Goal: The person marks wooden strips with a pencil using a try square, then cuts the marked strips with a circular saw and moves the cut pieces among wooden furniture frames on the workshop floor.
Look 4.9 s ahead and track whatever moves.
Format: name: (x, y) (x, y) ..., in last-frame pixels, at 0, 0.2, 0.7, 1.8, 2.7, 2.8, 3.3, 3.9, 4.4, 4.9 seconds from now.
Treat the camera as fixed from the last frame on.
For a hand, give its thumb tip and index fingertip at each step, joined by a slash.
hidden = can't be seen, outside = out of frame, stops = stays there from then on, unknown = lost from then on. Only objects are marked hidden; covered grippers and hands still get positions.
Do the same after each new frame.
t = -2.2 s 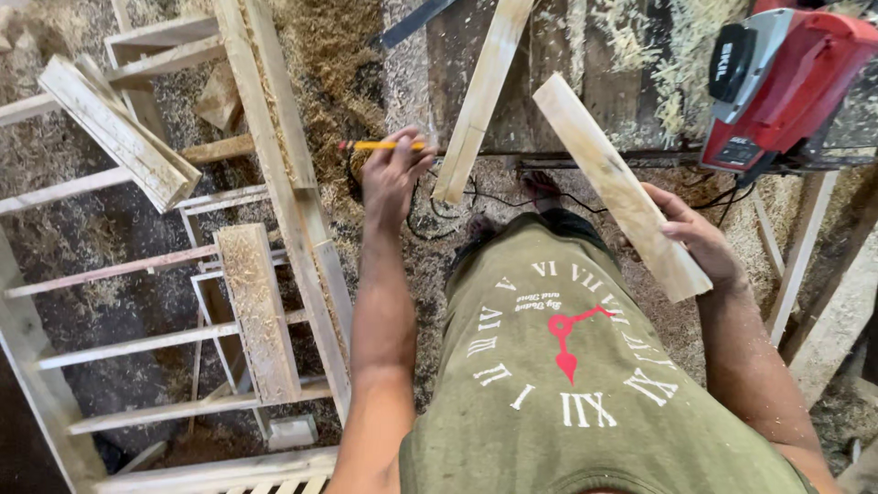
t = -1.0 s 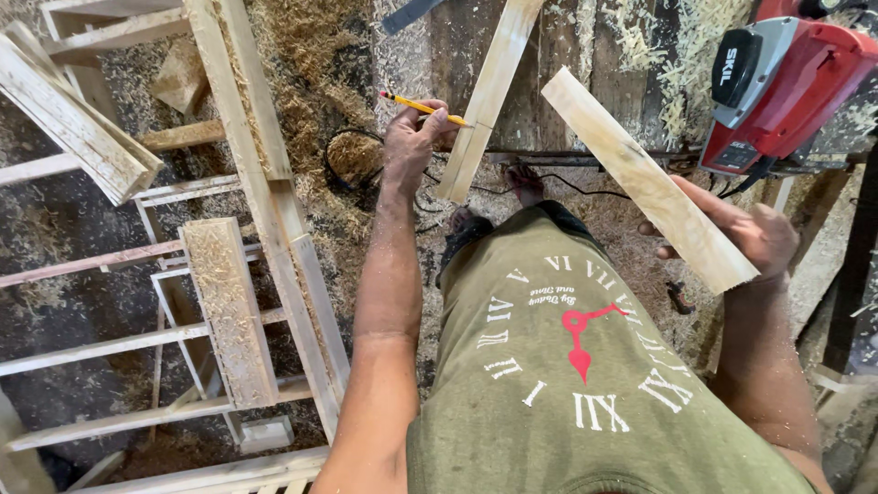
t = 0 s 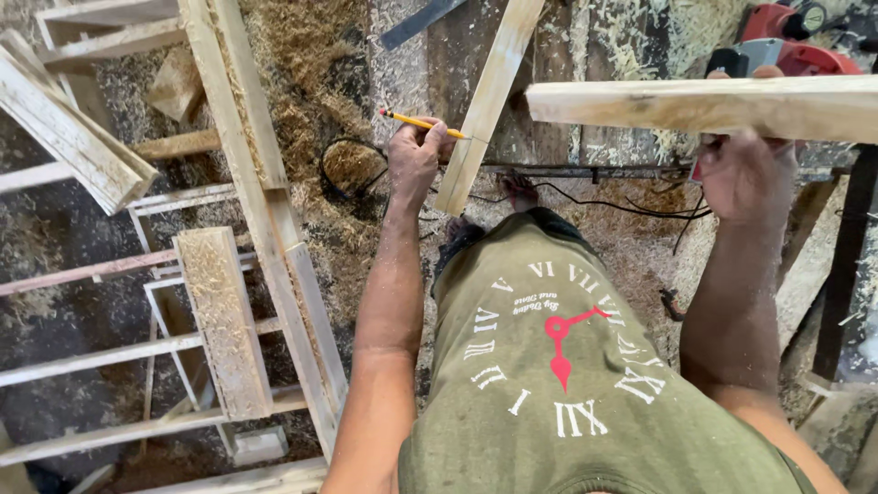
short pale wooden strip with a dark knot: (707, 107) (705, 112) (657, 186) (537, 205) (545, 195) (542, 192) (541, 185) (530, 185) (541, 190) (535, 192)
yellow pencil: (425, 125) (427, 126) (428, 125) (476, 179) (491, 190) (492, 174) (493, 198) (419, 111) (451, 133) (451, 146)
left hand: (442, 122)/(444, 122) (443, 124)/(444, 122) (444, 125)/(445, 124) (490, 163)/(488, 162) (510, 181)/(507, 176) (512, 177)/(509, 174) (509, 176)/(504, 169) (446, 106)/(453, 96) (473, 118)/(471, 109) (477, 138)/(478, 128)
right hand: (745, 137)/(756, 84) (755, 133)/(753, 90) (827, 222)/(685, 168) (541, 242)/(528, 234) (549, 259)/(540, 242) stops

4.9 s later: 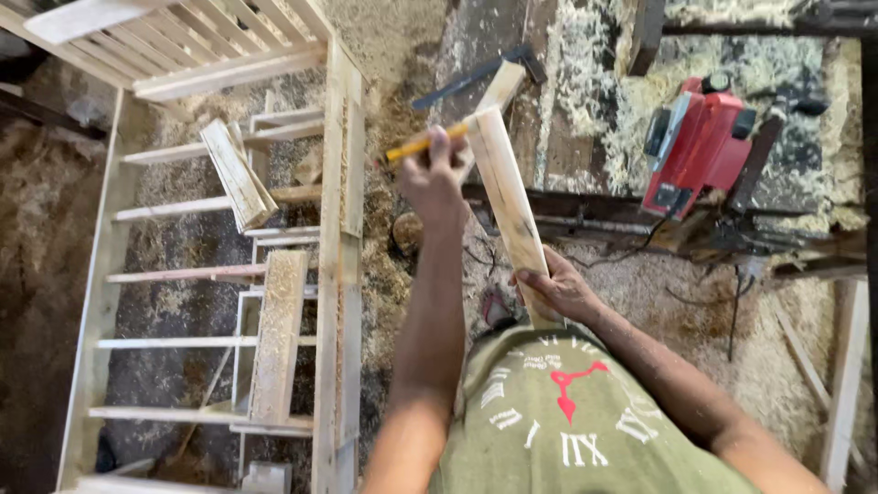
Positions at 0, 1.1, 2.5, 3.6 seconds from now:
short pale wooden strip with a dark knot: (512, 213) (529, 207) (556, 256) (372, 158)
yellow pencil: (424, 144) (471, 201) (426, 310) (275, 224)
left hand: (440, 139)/(446, 137) (484, 187)/(483, 186) (432, 298)/(441, 295) (309, 228)/(298, 218)
right hand: (521, 272)/(517, 258) (531, 260)/(527, 249) (574, 294)/(563, 276) (465, 98)/(412, 121)

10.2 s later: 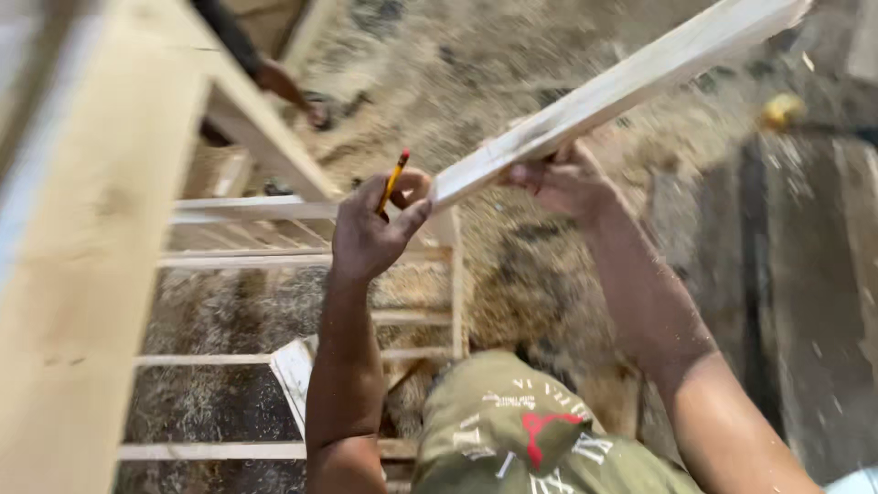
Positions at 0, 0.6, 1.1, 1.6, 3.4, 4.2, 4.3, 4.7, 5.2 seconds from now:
short pale wooden strip with a dark knot: (610, 96) outside outside outside outside outside outside outside outside
yellow pencil: (392, 181) (629, 455) outside outside outside outside outside outside outside
left hand: (426, 203)/(417, 179) (616, 490)/(617, 475) outside outside outside outside outside outside outside
right hand: (521, 172)/(509, 136) outside outside outside outside outside outside outside outside

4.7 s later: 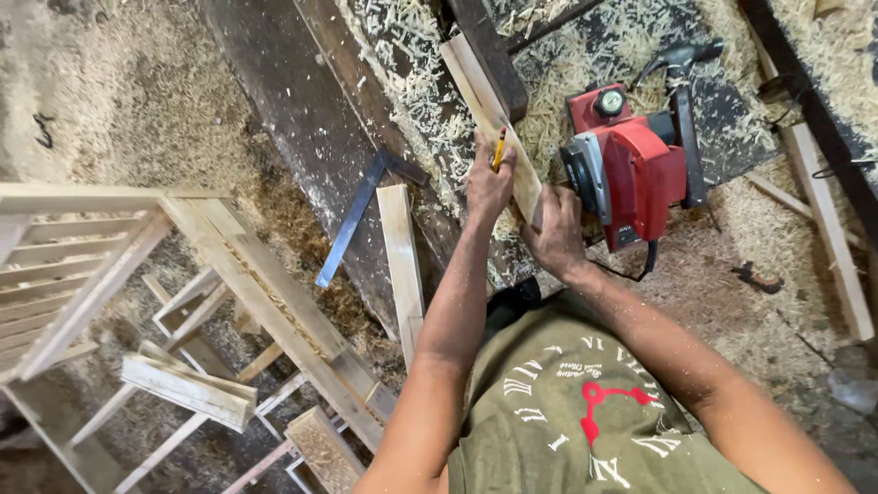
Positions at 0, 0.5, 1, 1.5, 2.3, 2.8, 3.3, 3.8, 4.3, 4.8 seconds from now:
short pale wooden strip with a dark knot: (494, 130) (487, 134) (483, 136) (479, 143) (445, 176) (496, 138) (494, 142) (489, 145) (474, 146) (495, 127)
yellow pencil: (499, 148) (488, 151) (497, 159) (491, 163) (465, 204) (515, 158) (510, 168) (514, 163) (497, 164) (517, 151)
claw hammer: (683, 113) (683, 113) (683, 113) (679, 109) (769, 32) outside outside outside outside outside
left hand: (518, 138)/(474, 112) (518, 152)/(477, 126) (524, 164)/(474, 150) (512, 172)/(469, 165) (486, 216)/(451, 206) (533, 167)/(485, 153) (529, 171)/(483, 154) (535, 164)/(485, 154) (525, 161)/(471, 150) (532, 155)/(489, 142)
right hand: (513, 216)/(542, 166) (508, 218)/(542, 170) (518, 260)/(535, 208) (670, 193)/(693, 169) (747, 96)/(755, 93) outside outside outside outside outside

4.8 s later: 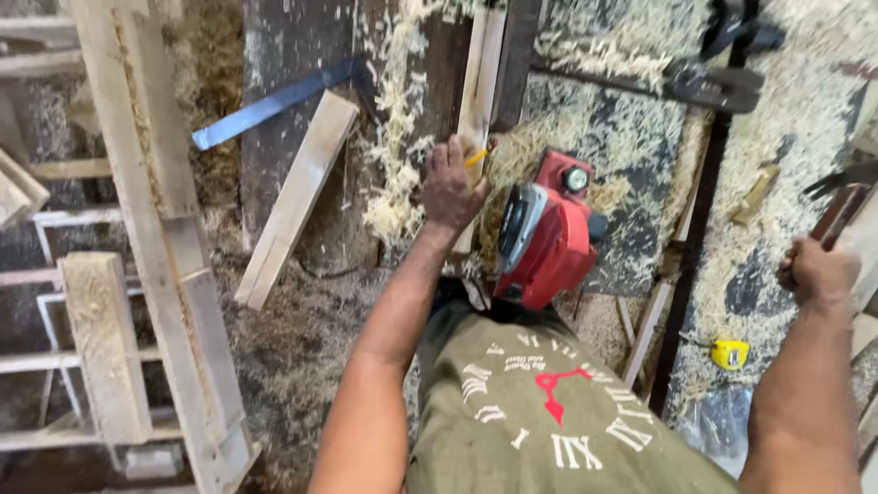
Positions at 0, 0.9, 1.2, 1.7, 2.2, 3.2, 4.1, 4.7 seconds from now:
yellow pencil: (479, 156) (470, 173) (474, 174) (475, 171) (478, 172) (482, 167) (480, 165) (469, 167)
claw hammer: (840, 213) hidden hidden outside outside (816, 144) (821, 158) (810, 160)
left hand: (489, 169)/(462, 130) (474, 189)/(454, 150) (478, 191)/(451, 145) (477, 192)/(450, 148) (481, 190)/(454, 146) (482, 184)/(453, 144) stops
right hand: (796, 227)/(800, 233) (819, 51)/(821, 51) (789, 51)/(791, 49) (791, 26)/(793, 19) (834, 147)/(842, 136) (789, 180)/(796, 172) (790, 187)/(798, 176) (768, 189)/(775, 180)

